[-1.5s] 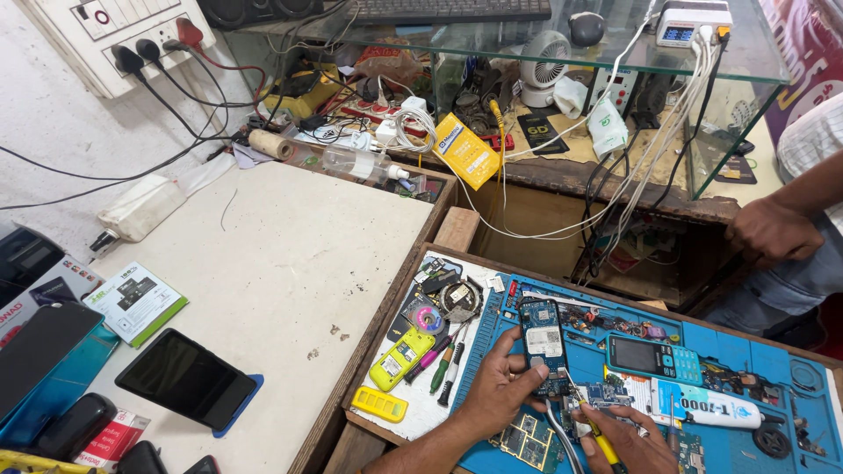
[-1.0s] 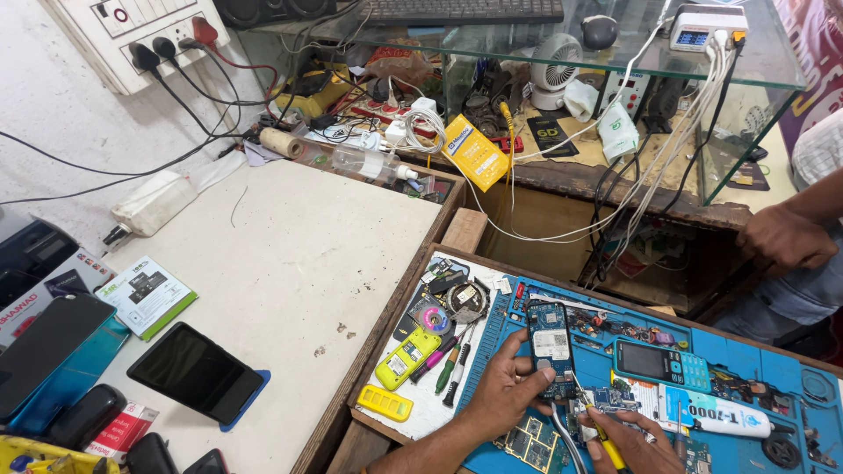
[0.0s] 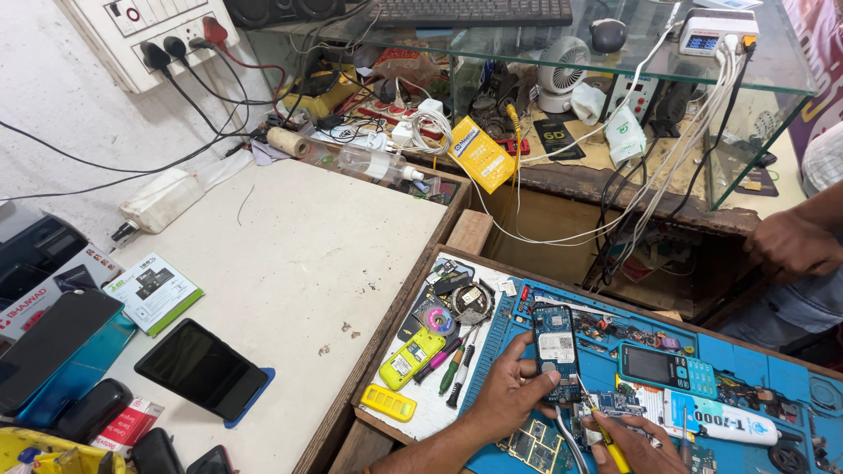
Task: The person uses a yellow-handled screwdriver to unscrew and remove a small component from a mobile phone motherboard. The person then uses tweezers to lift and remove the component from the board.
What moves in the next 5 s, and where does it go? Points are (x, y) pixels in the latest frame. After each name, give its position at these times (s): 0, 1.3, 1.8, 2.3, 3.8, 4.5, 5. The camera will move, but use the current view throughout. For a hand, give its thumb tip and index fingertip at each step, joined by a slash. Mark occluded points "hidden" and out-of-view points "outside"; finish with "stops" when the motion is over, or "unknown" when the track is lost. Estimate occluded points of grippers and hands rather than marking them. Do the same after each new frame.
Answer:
opened black phone with exposed motherboard: (556, 350) (556, 353) (557, 353) (557, 351) (573, 376) stops
left hand: (553, 375)/(544, 333) (553, 376)/(545, 335) (554, 376)/(545, 334) (554, 377)/(546, 333) (558, 381)/(557, 352) (559, 385)/(561, 356) (554, 378)/(553, 346)

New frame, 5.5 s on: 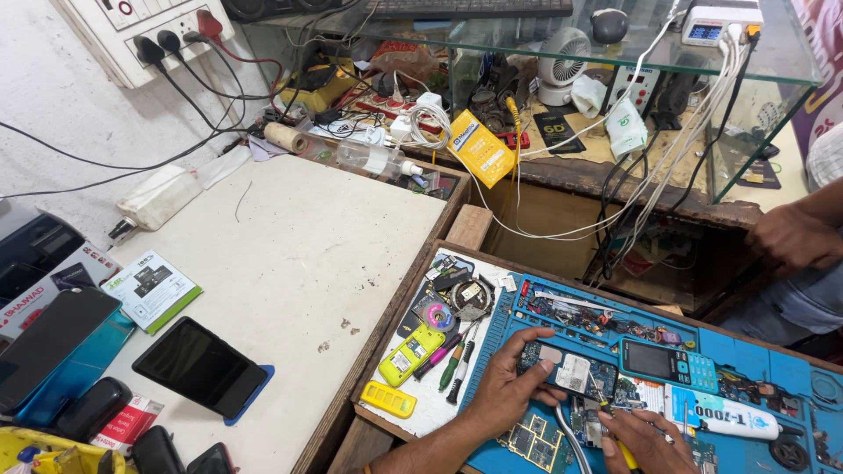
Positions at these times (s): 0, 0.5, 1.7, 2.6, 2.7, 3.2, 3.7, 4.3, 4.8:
left hand: (548, 363)/(552, 334) (547, 365)/(562, 356) (564, 387)/(560, 342) (563, 388)/(559, 343) (564, 388)/(560, 343) (565, 389)/(560, 343) (565, 390)/(561, 344) (564, 389)/(560, 345) (546, 362)/(542, 321)

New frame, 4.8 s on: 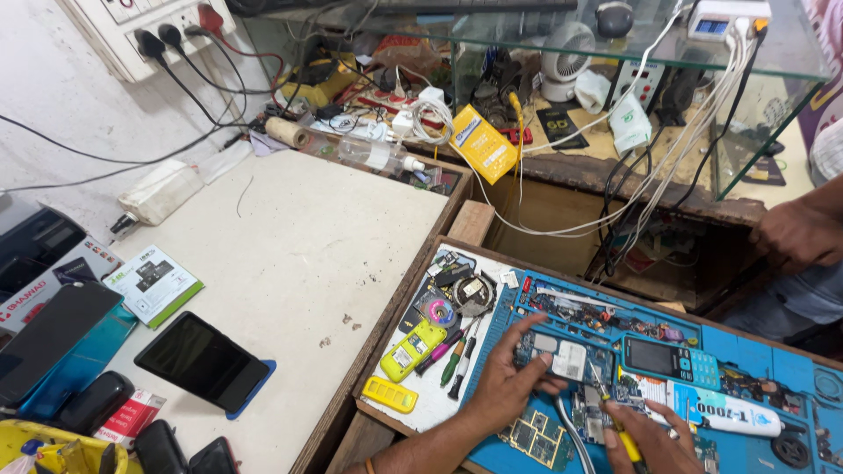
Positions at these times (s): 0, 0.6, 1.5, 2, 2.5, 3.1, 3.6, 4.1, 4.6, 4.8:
left hand: (548, 358)/(544, 317) (554, 363)/(552, 340) (546, 363)/(542, 336) (552, 358)/(555, 337) (553, 358)/(556, 340) (552, 358)/(553, 340) (552, 359)/(553, 344) stops
right hand: (610, 430)/(612, 408) (611, 430)/(620, 401) (617, 426)/(624, 400) (609, 432)/(615, 403) (616, 421)/(620, 402) (614, 430)/(617, 402) (620, 427)/(627, 400) stops

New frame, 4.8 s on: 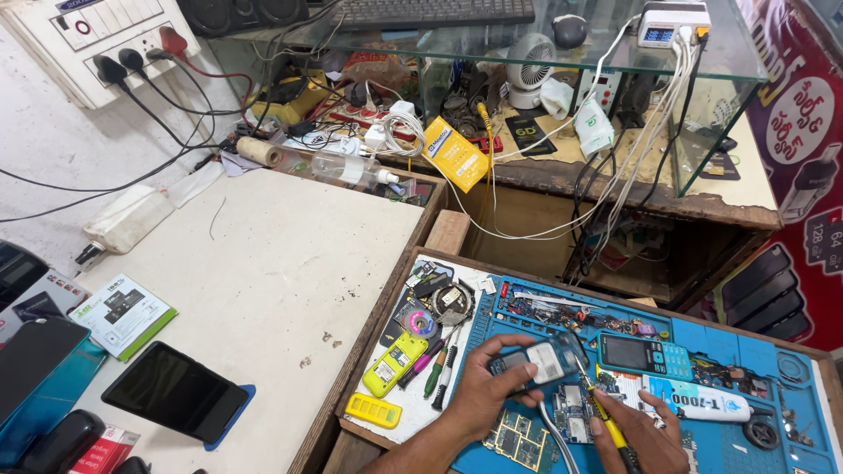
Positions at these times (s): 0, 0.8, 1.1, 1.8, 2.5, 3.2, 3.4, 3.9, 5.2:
opened black phone with exposed motherboard: (539, 363) (546, 368) (551, 374) (546, 366) (545, 367) (539, 355) (539, 355) (538, 352) (551, 382)
yellow-handled screwdriver: (607, 421) (614, 427) (617, 424) (624, 430) (620, 425) (608, 429) (607, 430) stops
left hand: (533, 368)/(535, 346) (539, 372)/(540, 349) (545, 379)/(548, 356) (540, 372)/(542, 349) (540, 373)/(542, 348) (537, 363)/(534, 339) (537, 365)/(533, 338) (534, 361)/(528, 337) (547, 383)/(548, 364)

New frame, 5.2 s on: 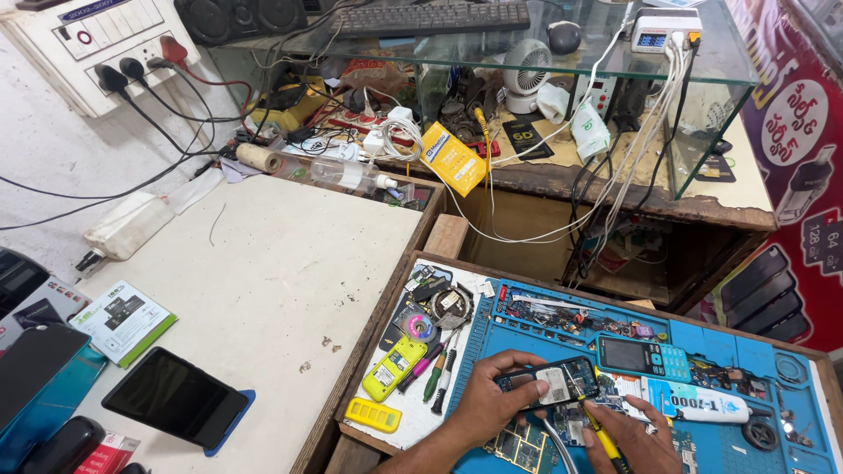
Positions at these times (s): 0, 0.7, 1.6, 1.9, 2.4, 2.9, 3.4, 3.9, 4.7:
opened black phone with exposed motherboard: (547, 384) (539, 370) (540, 377) (534, 369) (528, 364) (533, 372) (529, 367) (534, 375) (537, 376)
left hand: (542, 386)/(544, 367) (534, 370)/(534, 353) (537, 378)/(537, 362) (531, 369)/(530, 354) (524, 363)/(523, 349) (530, 371)/(529, 356) (528, 366)/(527, 352) (532, 372)/(531, 359) (536, 374)/(533, 361)

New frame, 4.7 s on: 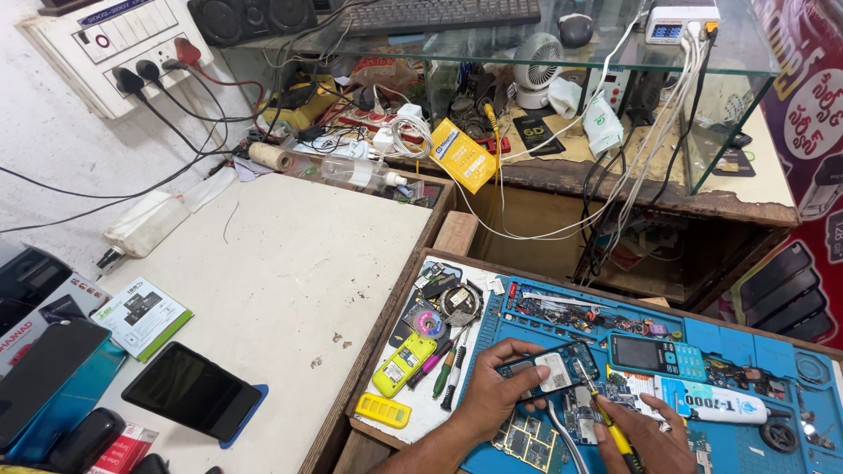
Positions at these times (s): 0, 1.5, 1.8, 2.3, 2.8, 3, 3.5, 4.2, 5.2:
opened black phone with exposed motherboard: (547, 371) (537, 356) (537, 362) (551, 379) (543, 373) (541, 370) (535, 362) (529, 350) (549, 371)
left hand: (545, 370)/(543, 356) (531, 357)/(526, 343) (534, 361)/(527, 348) (552, 382)/(548, 362) (545, 374)/(542, 353) (541, 371)/(538, 353) (534, 363)/(532, 346) (521, 349)/(519, 333) (549, 375)/(551, 349)

